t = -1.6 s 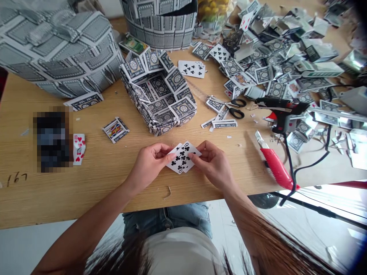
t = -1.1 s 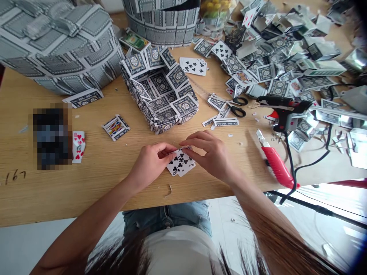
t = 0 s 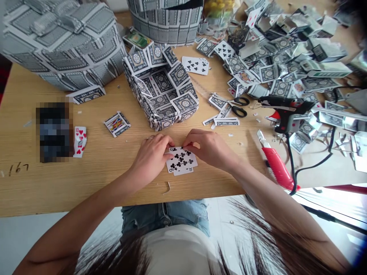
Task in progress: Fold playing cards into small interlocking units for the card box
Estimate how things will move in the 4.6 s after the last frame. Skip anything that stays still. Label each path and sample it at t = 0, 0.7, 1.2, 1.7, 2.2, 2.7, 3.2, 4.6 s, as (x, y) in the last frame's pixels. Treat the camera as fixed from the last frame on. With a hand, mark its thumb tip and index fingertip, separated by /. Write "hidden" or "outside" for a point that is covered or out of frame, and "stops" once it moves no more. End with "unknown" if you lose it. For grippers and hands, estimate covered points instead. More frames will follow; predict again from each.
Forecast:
eight and nine of clubs card pair: (182, 160) (182, 162) (183, 162) (184, 164) (184, 166) (181, 166) stops
left hand: (170, 154)/(172, 148) (171, 148)/(172, 152) (175, 152)/(173, 162) (178, 154)/(176, 159) (178, 156)/(175, 162) (175, 154)/(176, 154) (174, 155)/(175, 155) (172, 164)/(177, 159)
right hand: (187, 147)/(184, 148) (187, 146)/(185, 150) (191, 154)/(186, 157) (190, 158)/(184, 159) (191, 160)/(182, 155) (185, 151)/(183, 153) (183, 155)/(182, 156) (188, 162)/(187, 165)

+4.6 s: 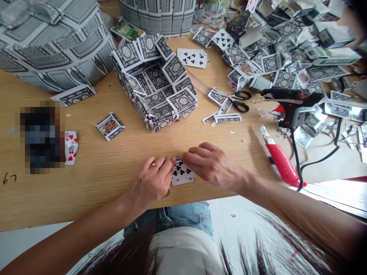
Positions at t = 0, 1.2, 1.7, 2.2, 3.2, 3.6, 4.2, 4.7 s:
eight and nine of clubs card pair: (182, 171) (183, 168) (183, 168) (184, 167) (177, 170) (180, 179) (185, 176) (188, 174)
left hand: (171, 168)/(176, 161) (172, 172)/(176, 159) (169, 174)/(177, 160) (170, 171)/(178, 156) (169, 161)/(173, 160) (174, 167)/(177, 165) (179, 165)/(179, 165) (184, 167)/(182, 167)
right hand: (188, 164)/(188, 167) (184, 153)/(184, 153) (181, 154)/(182, 154) (182, 149)/(180, 150) (178, 161)/(180, 160) (181, 161)/(183, 169) (192, 164)/(190, 170) (194, 156)/(195, 169)

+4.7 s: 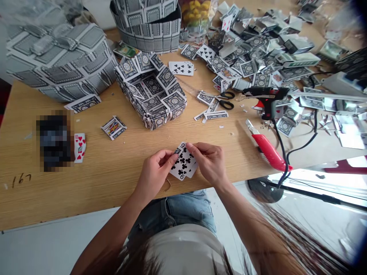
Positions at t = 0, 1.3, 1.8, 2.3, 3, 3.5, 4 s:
eight and nine of clubs card pair: (183, 162) (175, 155) (175, 155) (176, 153) stops
left hand: (179, 155)/(178, 158) (174, 145)/(175, 146) (173, 146)/(174, 146) (177, 143)/(178, 144) (168, 165)/(170, 165) (169, 160)/(166, 162) (166, 158)/(163, 160)
right hand: (187, 144)/(190, 158) (184, 148)/(196, 160) (183, 147)/(191, 160) (189, 167)/(178, 164) (185, 166)/(182, 164) (183, 156)/(184, 159) (183, 155)/(188, 150)

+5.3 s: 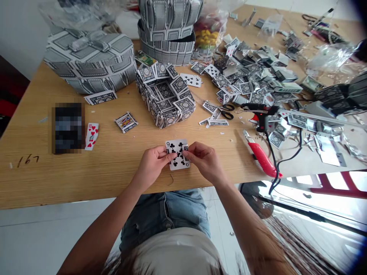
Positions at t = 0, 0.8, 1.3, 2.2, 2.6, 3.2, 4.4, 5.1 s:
eight and nine of clubs card pair: (178, 154) (174, 151) (174, 152) (175, 152) (174, 151) (173, 147) (177, 150) (178, 152)
left hand: (181, 154)/(179, 151) (171, 165)/(171, 158) (167, 165)/(171, 163) (169, 163)/(172, 160) (168, 161)/(170, 162) (168, 157)/(167, 159) (165, 156)/(163, 149) (179, 139)/(180, 137)
right hand: (181, 152)/(187, 157) (188, 167)/(180, 161) (186, 168)/(180, 165) (188, 167)/(180, 166) (181, 165)/(178, 163) (180, 155)/(180, 155) (179, 153)/(182, 143) (196, 150)/(192, 141)

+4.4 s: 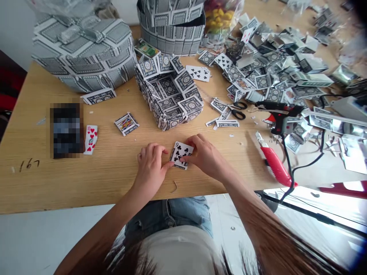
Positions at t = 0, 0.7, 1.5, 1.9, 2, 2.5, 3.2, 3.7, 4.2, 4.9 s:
eight and nine of clubs card pair: (181, 155) (183, 161) (182, 157) (182, 156) (182, 156) (182, 155) (181, 153) (181, 151) (179, 152) (171, 158)
left hand: (168, 161)/(166, 155) (184, 147)/(184, 142) (176, 171)/(181, 168) (176, 171)/(180, 167) (176, 171)/(180, 167) (177, 165)/(178, 166) (175, 160)/(170, 164) (173, 156)/(170, 141) (178, 158)/(169, 132) (167, 157)/(174, 146)
right hand: (183, 158)/(187, 148) (202, 160)/(198, 149) (195, 170)/(189, 165) (191, 170)/(187, 166) (192, 170)/(188, 167) (193, 168)/(186, 164) (189, 158)/(195, 159) (189, 157)/(195, 153) (180, 159)/(177, 141) (172, 143)/(173, 150)

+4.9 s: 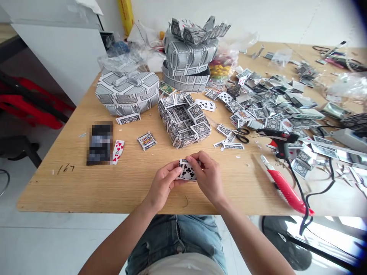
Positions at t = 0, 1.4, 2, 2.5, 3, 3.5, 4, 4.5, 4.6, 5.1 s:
eight and nine of clubs card pair: (187, 170) (160, 153) (159, 148) stops
six and seven of clubs card pair: (205, 105) (205, 105) (205, 105) (203, 103) (220, 95) (174, 161) (184, 163) (188, 179) (188, 177) (190, 177)
left hand: (185, 168)/(189, 161) (160, 145)/(157, 142) (147, 138)/(147, 134) (134, 135)/(139, 131) (150, 141)/(155, 140) (171, 161)/(174, 157) (182, 169)/(185, 165) (186, 172)/(189, 171) (187, 171)/(187, 167) (188, 168)/(187, 158)
right hand: (187, 158)/(188, 164) (213, 107)/(211, 102) (216, 99)/(209, 95) (207, 111)/(205, 112) (225, 104)/(223, 101) (202, 178)/(191, 169) (183, 181)/(180, 168) (196, 172)/(194, 172) (194, 172)/(197, 176) (196, 172)/(194, 172)

